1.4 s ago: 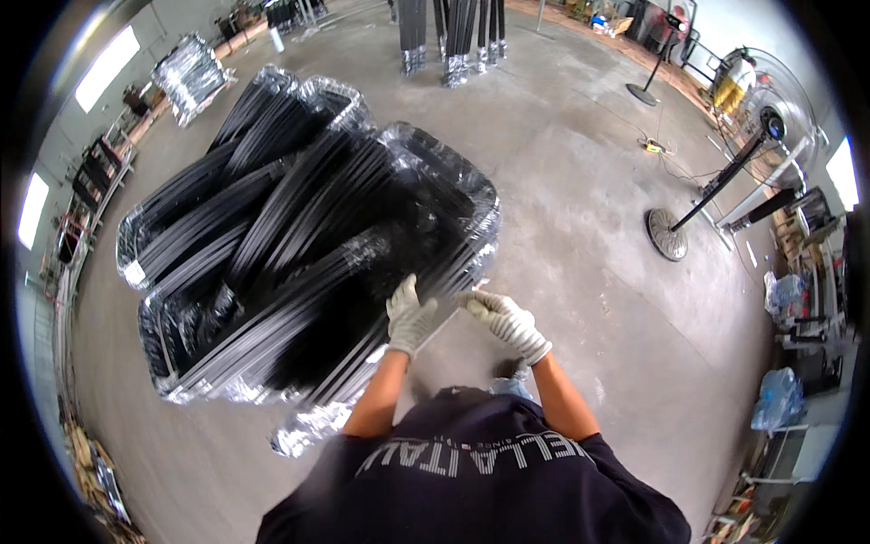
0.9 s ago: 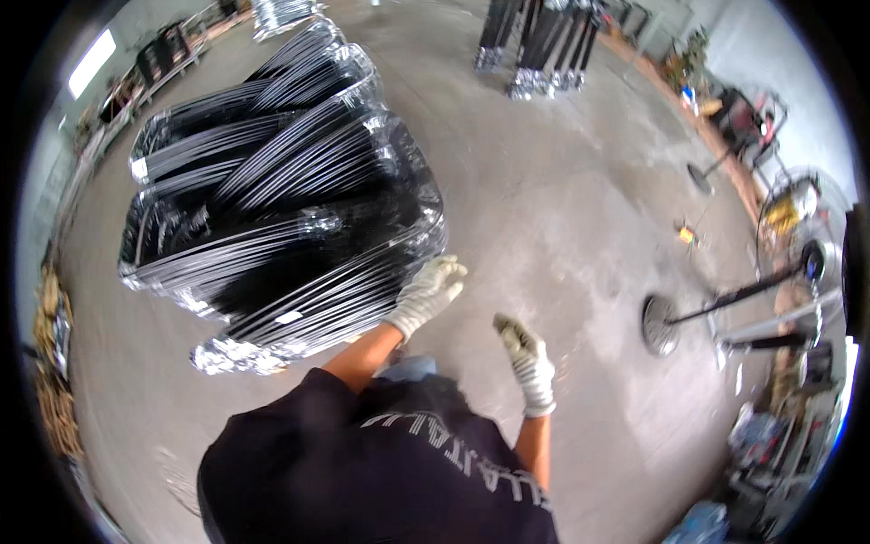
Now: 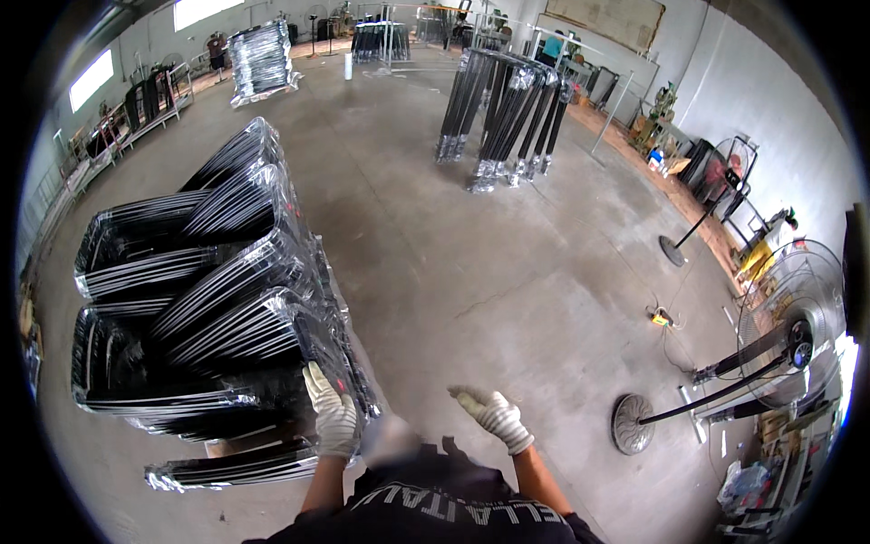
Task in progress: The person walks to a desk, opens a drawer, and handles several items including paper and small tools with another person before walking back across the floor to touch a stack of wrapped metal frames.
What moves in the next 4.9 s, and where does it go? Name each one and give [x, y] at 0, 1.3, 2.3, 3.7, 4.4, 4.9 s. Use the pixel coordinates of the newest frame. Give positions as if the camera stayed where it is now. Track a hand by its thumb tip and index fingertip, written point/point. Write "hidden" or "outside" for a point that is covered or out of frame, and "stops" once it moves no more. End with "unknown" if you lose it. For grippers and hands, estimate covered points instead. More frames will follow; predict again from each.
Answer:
left hand: [342, 395]/[309, 363] [306, 266]/[291, 261] [300, 184]/[288, 182] [250, 118]/[242, 125] [292, 64]/[289, 70] [259, 101]/[259, 94]
right hand: [458, 399]/[453, 390] [408, 241]/[399, 246] [356, 166]/[351, 173] [293, 87]/[288, 86] [331, 54]/[334, 59] [361, 60]/[369, 64]

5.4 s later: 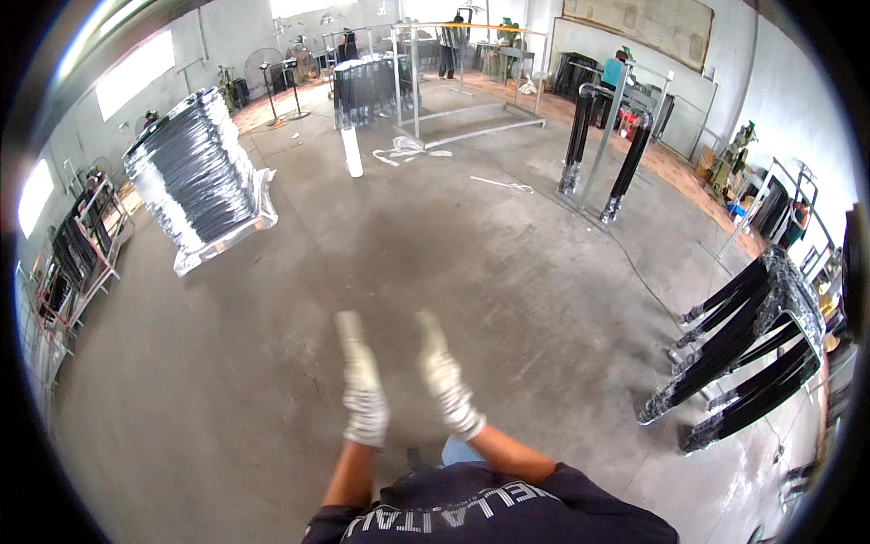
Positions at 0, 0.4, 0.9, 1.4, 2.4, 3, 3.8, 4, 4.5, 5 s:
left hand: [341, 348]/[334, 327] [249, 310]/[244, 311] [296, 200]/[288, 206] [454, 151]/[464, 150] [458, 109]/[459, 112] [506, 113]/[511, 118] [530, 100]/[525, 104] [542, 98]/[540, 103] [559, 96]/[559, 102] [575, 82]/[578, 79]
right hand: [437, 351]/[442, 313] [468, 224]/[455, 223] [487, 170]/[481, 171] [476, 150]/[484, 150] [509, 115]/[514, 116] [534, 114]/[542, 117] [554, 106]/[555, 110] [569, 95]/[572, 94] [579, 90]/[582, 84] [583, 92]/[584, 87]

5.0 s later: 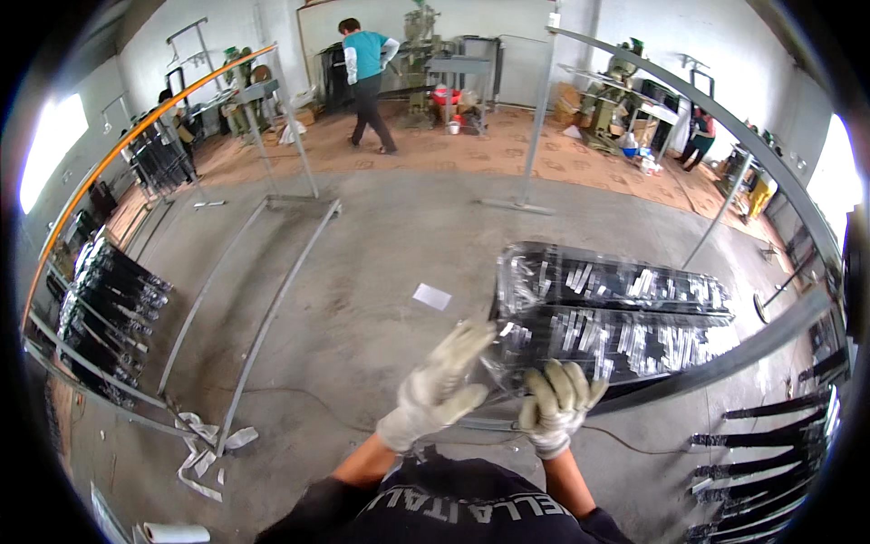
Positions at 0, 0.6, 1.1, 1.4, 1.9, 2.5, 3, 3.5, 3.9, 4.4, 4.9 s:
left hand: [478, 390]/[481, 340] [468, 405]/[498, 372] [320, 385]/[320, 375] [266, 380]/[264, 374] [216, 327]/[207, 331] [142, 363]/[151, 368] [122, 493]/[130, 489] [142, 539]/[147, 537] unknown
right hand: [531, 392]/[528, 375] [499, 377]/[496, 367] [278, 362]/[281, 371] [230, 383]/[240, 395] [180, 314]/[175, 330] [169, 302]/[159, 309] [120, 415]/[117, 425] [108, 461]/[109, 470] [91, 478]/[93, 486] unknown

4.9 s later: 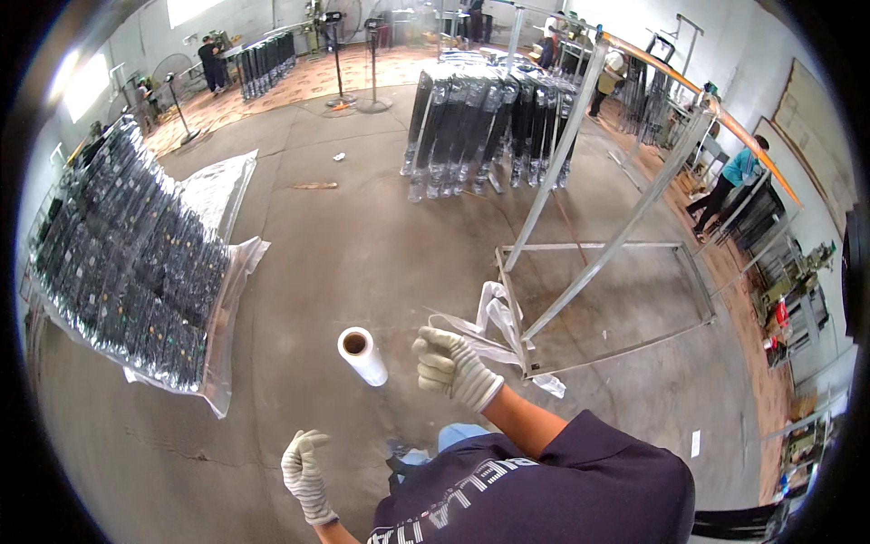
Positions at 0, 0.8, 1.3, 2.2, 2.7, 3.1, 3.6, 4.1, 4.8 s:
left hand: [309, 439]/[323, 441] [372, 276]/[379, 272] [425, 182]/[431, 180] [348, 110]/[350, 119] [367, 78]/[369, 91] [406, 72]/[410, 75] [412, 74]/[417, 75] [444, 73]/[455, 68] [499, 89]/[502, 79]
right hand: [432, 330]/[426, 346] [463, 204]/[463, 212] [488, 162]/[488, 168] [412, 113]/[414, 110] [416, 77]/[420, 80] [435, 77]/[434, 75] [429, 88]/[440, 80] [429, 91]/[436, 94] [509, 101]/[508, 100]

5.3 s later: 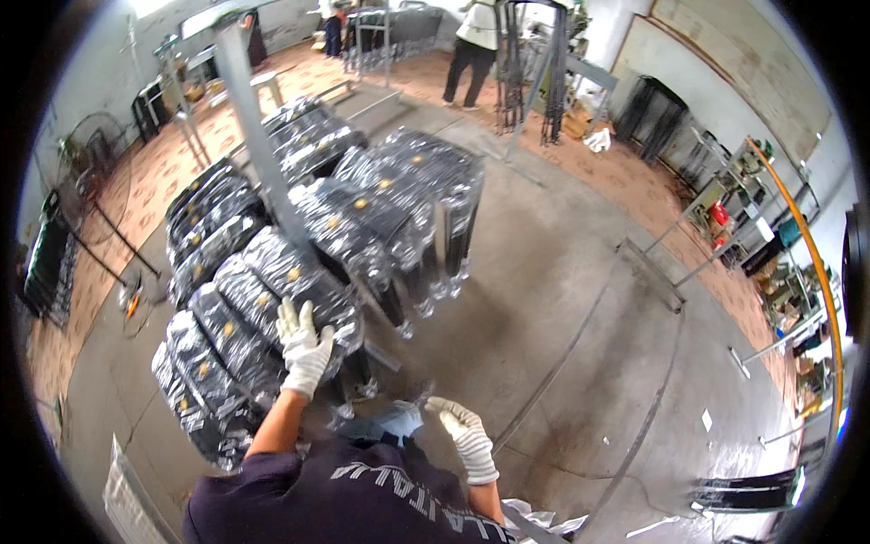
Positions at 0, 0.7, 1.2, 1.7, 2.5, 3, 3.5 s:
left hand: [330, 330]/[313, 301] [496, 183]/[494, 156] [472, 179]/[468, 164] [477, 161]/[466, 164] [625, 139]/[624, 139] [632, 118]/[631, 118] [638, 107]/[636, 111]
right hand: [443, 411]/[435, 400] [548, 243]/[533, 243] [551, 166]/[541, 167] [582, 153]/[575, 153] [626, 116]/[625, 117] [631, 106]/[628, 105] [635, 105]/[637, 103]

